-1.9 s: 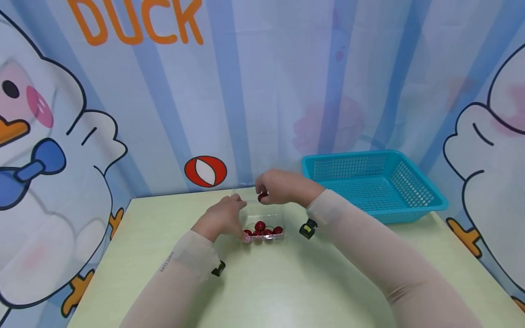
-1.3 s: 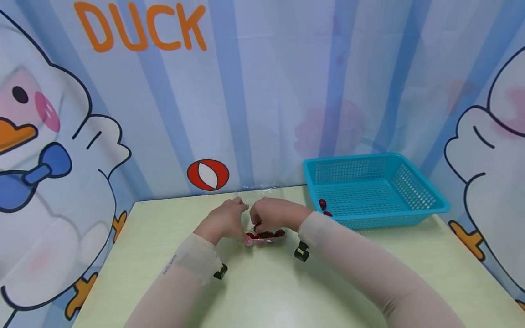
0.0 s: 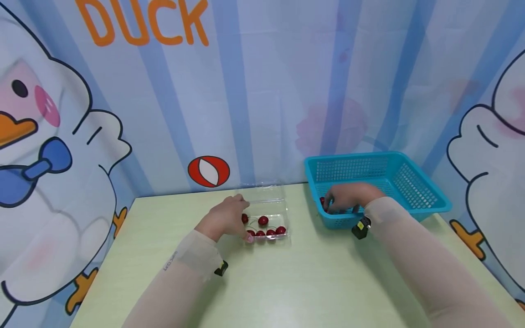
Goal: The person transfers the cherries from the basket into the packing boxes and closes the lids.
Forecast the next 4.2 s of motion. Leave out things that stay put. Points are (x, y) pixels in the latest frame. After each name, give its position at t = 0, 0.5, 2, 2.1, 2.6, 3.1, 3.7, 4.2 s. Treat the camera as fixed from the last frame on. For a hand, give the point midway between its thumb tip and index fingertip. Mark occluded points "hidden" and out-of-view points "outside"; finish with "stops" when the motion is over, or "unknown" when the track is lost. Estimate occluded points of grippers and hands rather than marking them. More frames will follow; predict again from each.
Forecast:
dark red cherry: hidden hidden (275, 200) (272, 205) (270, 215) stops
right hand: (321, 208) (327, 208) (273, 200) (270, 204) (267, 213) (266, 215) (286, 184) (314, 184)

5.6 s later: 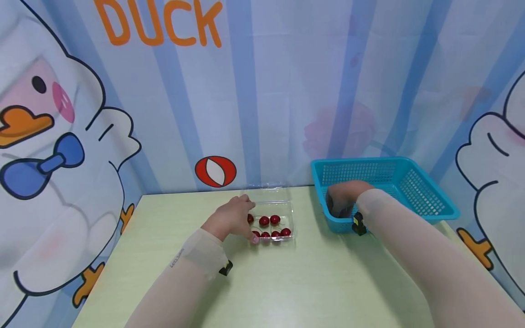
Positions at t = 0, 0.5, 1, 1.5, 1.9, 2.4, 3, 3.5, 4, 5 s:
clear plastic clamshell box: (271, 221) (271, 221) (271, 220) (271, 221) (270, 222) (266, 223) (263, 222) (264, 223) (260, 224) (260, 212)
dark red cherry: hidden (344, 204) (320, 180) (284, 199) (277, 214) (282, 219) (282, 219) (282, 219) (280, 222) (279, 213)
left hand: (257, 218) (257, 218) (257, 218) (257, 218) (257, 219) (253, 210) (240, 202) (241, 208) (241, 205) (235, 175)
right hand: (332, 209) (332, 199) (312, 180) (281, 198) (274, 212) (270, 202) (282, 200) (282, 199) (282, 200) (282, 188)

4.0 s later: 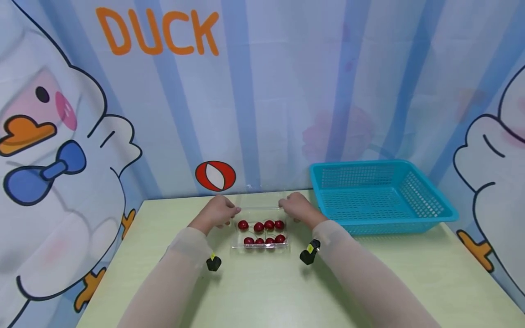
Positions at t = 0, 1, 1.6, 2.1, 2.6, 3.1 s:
clear plastic clamshell box: (260, 228) (260, 215) (260, 209) stops
dark red cherry: (243, 225) (243, 217) (242, 208) stops
dark red cherry: (269, 225) (268, 215) (264, 206) stops
dark red cherry: (279, 225) (278, 216) (274, 207) stops
left hand: (240, 208) (234, 179) (238, 191) (235, 206) stops
right hand: (282, 203) (281, 192) (282, 180) (282, 192) (282, 197) (280, 198)

